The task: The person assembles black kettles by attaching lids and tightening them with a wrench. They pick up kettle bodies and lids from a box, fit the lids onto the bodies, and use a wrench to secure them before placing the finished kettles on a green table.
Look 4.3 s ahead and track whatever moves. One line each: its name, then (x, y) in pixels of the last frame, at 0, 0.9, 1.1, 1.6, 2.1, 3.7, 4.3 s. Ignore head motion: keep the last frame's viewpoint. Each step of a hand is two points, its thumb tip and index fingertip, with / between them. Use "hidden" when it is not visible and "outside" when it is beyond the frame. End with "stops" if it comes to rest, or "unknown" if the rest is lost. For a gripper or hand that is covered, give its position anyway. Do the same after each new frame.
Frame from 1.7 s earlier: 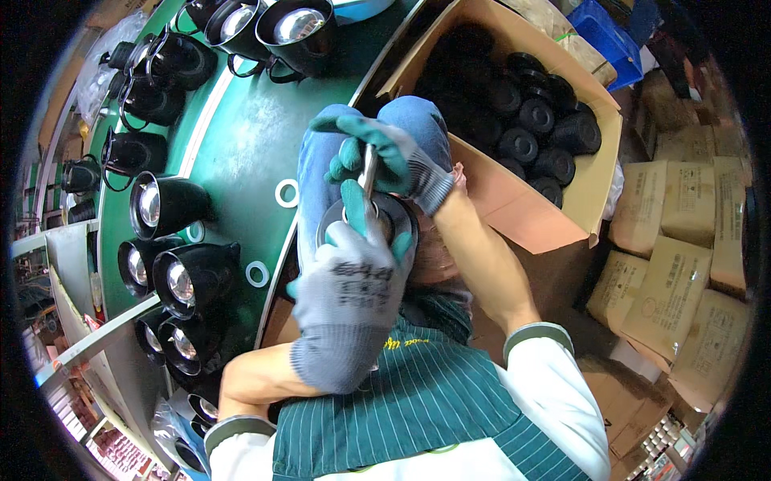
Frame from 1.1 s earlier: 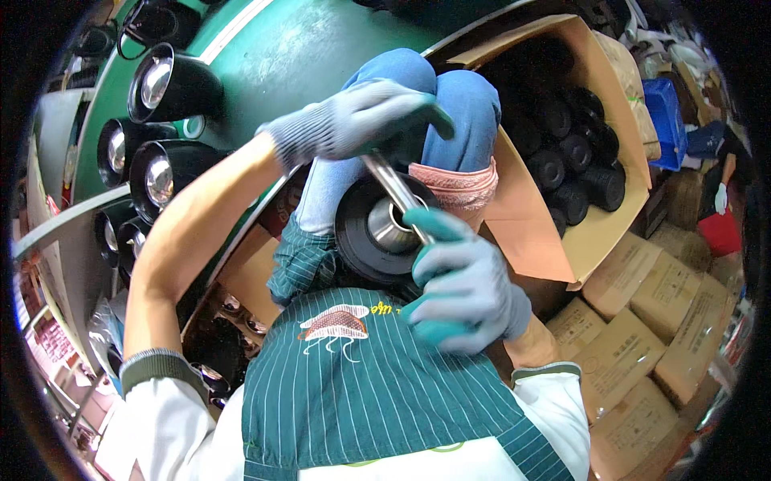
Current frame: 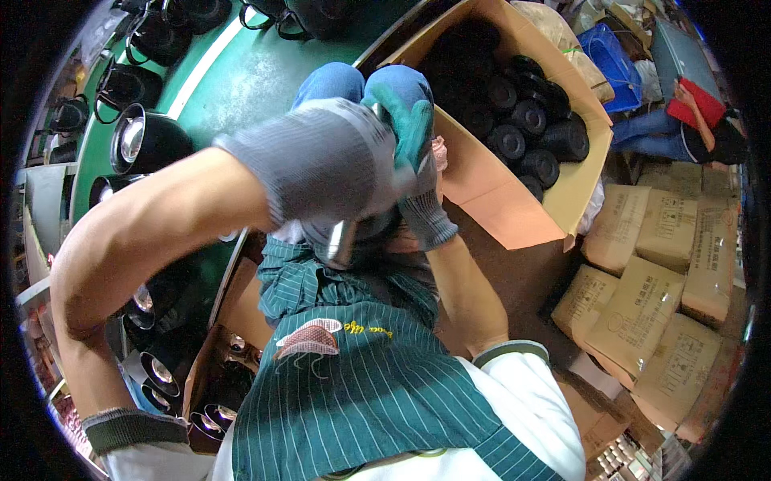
metal T-handle wrench: (352, 210) (332, 168) (339, 176) (244, 84) (242, 107) stops
black kettle: (361, 238) (361, 238) (361, 238) (342, 216) (363, 124) (99, 137) (99, 137)
left hand: (375, 183)/(340, 172) (349, 214)/(318, 170) (330, 224)/(336, 160) (264, 105)/(237, 84) (242, 178)/(203, 118) unknown
right hand: (385, 137)/(384, 113) (359, 108)/(344, 119) (397, 146)/(391, 128) (338, 258)/(360, 174) (437, 114)/(417, 82) (355, 106)/(324, 127) (235, 122)/(213, 30)

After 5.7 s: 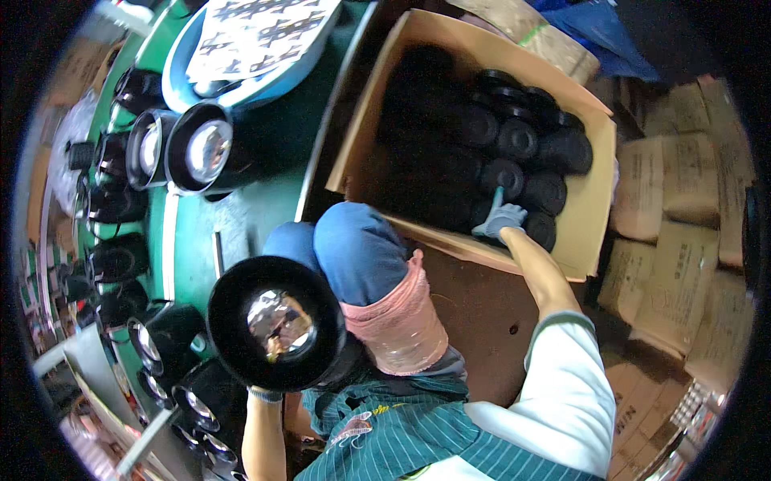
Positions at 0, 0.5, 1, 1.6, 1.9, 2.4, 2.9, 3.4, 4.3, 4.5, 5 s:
metal T-handle wrench: (219, 255) (219, 255) (219, 255) (219, 255) (219, 255) (219, 255) (219, 255) (219, 255) (275, 342) (310, 384) (325, 425)
black kettle: (277, 322) (301, 313) (310, 361) (303, 347) (318, 362) (309, 352) (306, 369) (305, 357) (340, 368) (351, 388) (351, 388)
round black screw lid: (484, 216) (362, 327) (376, 387) (365, 394) (392, 342) (390, 329) (379, 368) (364, 400) (332, 360) (339, 388) (339, 388)
left hand: (281, 333)/(268, 308) (293, 328)/(297, 305) (264, 363)/(259, 344) (250, 374)/(242, 350) (257, 414)/(243, 407) (242, 392)/(228, 375) (239, 398)/(221, 384) (274, 376)/(233, 345) (272, 364)/(249, 325) (315, 390)/(291, 354) (279, 388)/(284, 342)
right hand: (474, 232)/(504, 189) (382, 396)/(337, 280) (379, 445)/(338, 353) (391, 429)/(373, 343) (383, 353)/(361, 302) (367, 338)/(357, 287) (355, 363)/(343, 293) (372, 421)/(362, 360) (374, 335)/(336, 273) (380, 286)/(344, 259) (389, 370)/(350, 349)

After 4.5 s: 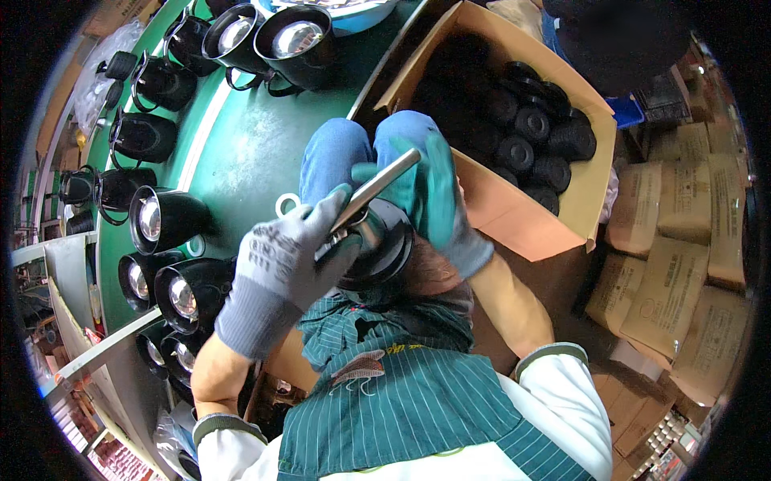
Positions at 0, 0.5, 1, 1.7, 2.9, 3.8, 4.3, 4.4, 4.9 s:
metal T-handle wrench: (361, 207) (368, 259) (387, 247) (369, 241) (366, 212) (250, 176) stops
black kettle: (373, 262) (373, 262) (373, 262) (373, 262) (373, 262) (424, 182) (291, 145) (192, 133) (180, 90)
left hand: (349, 246)/(339, 193) (319, 221)/(329, 191) (435, 174)/(444, 163) (382, 221)/(349, 211) (363, 262)/(372, 190) (295, 265)/(257, 207) (264, 236)/(218, 182) (204, 184)/(162, 148) (174, 91)/(157, 80)
right hand: (425, 164)/(391, 149) (440, 210)/(395, 206) (365, 380)/(384, 352) (520, 153)/(436, 133) (405, 224)/(419, 180) (499, 177)/(438, 156) (400, 161)/(346, 154) (389, 155)/(342, 154) (399, 158)/(364, 154)

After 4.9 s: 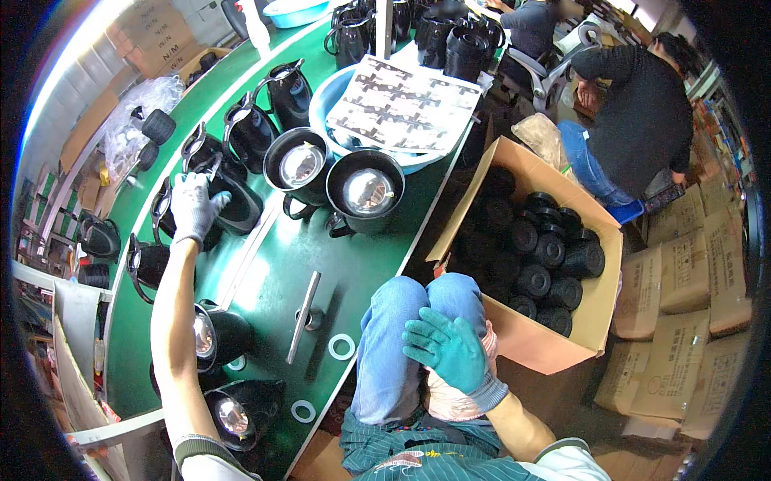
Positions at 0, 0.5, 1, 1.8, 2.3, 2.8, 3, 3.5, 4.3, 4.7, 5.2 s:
black kettle: (365, 192) (365, 187) (414, 348) (327, 368) (369, 352) (385, 378) (382, 389) (410, 395) (409, 406) (410, 402) (402, 421)
round black screw lid: hidden hidden hidden (482, 257) (492, 238) (487, 386) (480, 411) (483, 366) (489, 379) (492, 395) (480, 418)
left hand: (223, 198)/(206, 179) (243, 212)/(225, 172) (377, 334)/(399, 333) (364, 322)/(370, 321) (369, 334)/(374, 325) (394, 375)/(406, 351) (386, 385)/(397, 358) (352, 400)/(346, 380) (349, 414)/(352, 396) (358, 385)/(359, 367) (320, 399)/(343, 370)
right hand: (455, 320)/(421, 311) (365, 223)/(364, 189) (504, 408)/(512, 383) (469, 254)/(490, 244) (482, 247)/(504, 230) (498, 435)/(484, 347) (488, 450)/(489, 382) (492, 386)/(488, 342) (481, 381)/(466, 340) (487, 412)/(472, 342) (476, 441)/(480, 352)

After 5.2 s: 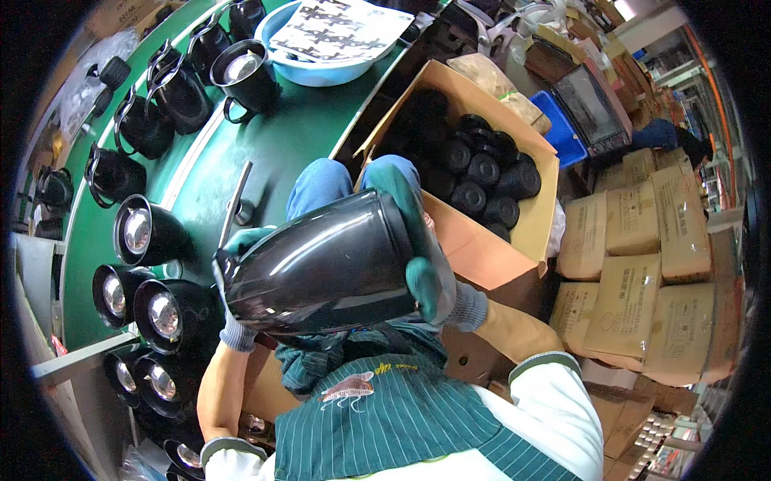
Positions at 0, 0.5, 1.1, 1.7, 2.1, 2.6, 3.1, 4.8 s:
metal T-handle wrench: (237, 207) (237, 207) (260, 187) (368, 231) (354, 259) (359, 240) (239, 179) (228, 197)
black kettle: (319, 267) (361, 240) (363, 273) (387, 272) (387, 272) (387, 272) (354, 294) (85, 223)
round black screw lid: (400, 247) (401, 183) (359, 247) (387, 262) (387, 262) (387, 262) (350, 267) hidden
left hand: (238, 253)/(265, 234) (322, 276)/(306, 243) (263, 210)/(257, 189) (383, 267)/(341, 222) (325, 219)/(336, 192) (407, 188)/(417, 176) (225, 179)/(231, 192) (78, 222)/(62, 234)
right hand: (398, 272)/(394, 185) (412, 191)/(390, 169) (365, 290)/(374, 193) (363, 176)/(336, 176) (428, 316)/(400, 308) (334, 357)/(332, 327) (366, 324)/(378, 237) (245, 104)/(238, 71)

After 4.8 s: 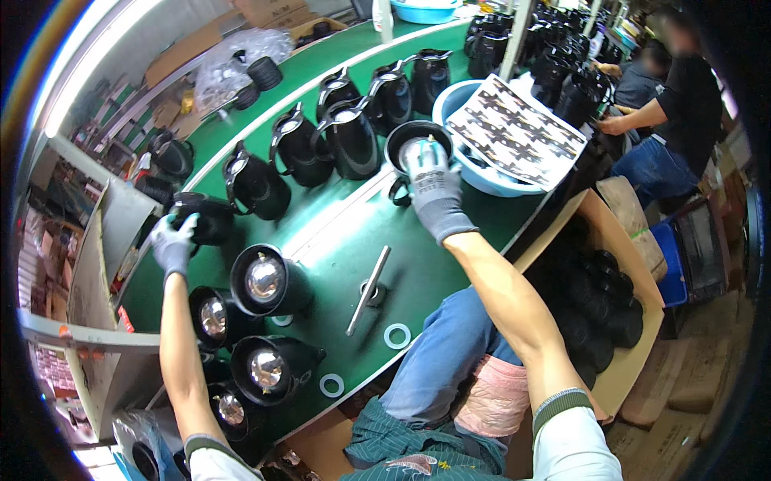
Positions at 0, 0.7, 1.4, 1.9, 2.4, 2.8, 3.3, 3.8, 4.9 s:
black kettle: (202, 220) (236, 221) stops
black kettle: (418, 156) (437, 317) (363, 332) (395, 338) (399, 336) (419, 341) (438, 363) (434, 385) (467, 410)
round black screw lid: hidden hidden hidden hidden (550, 311) (559, 308) (544, 389) (520, 414) (539, 413)
left hand: (195, 218)/(171, 217) (361, 316)/(370, 314) (427, 321)/(426, 319) (434, 290)/(431, 291) (429, 295)/(424, 295) (437, 316)/(436, 313) (434, 356)/(445, 352) (422, 382)/(435, 376) (421, 383)/(426, 357)
right hand: (414, 188)/(414, 149) (531, 419)/(558, 393) (566, 297)/(569, 283) (531, 331)/(546, 317) (537, 313)/(560, 298) (546, 320)/(571, 294) (519, 438)/(567, 356) (492, 456)/(542, 386) (524, 432)/(558, 370)

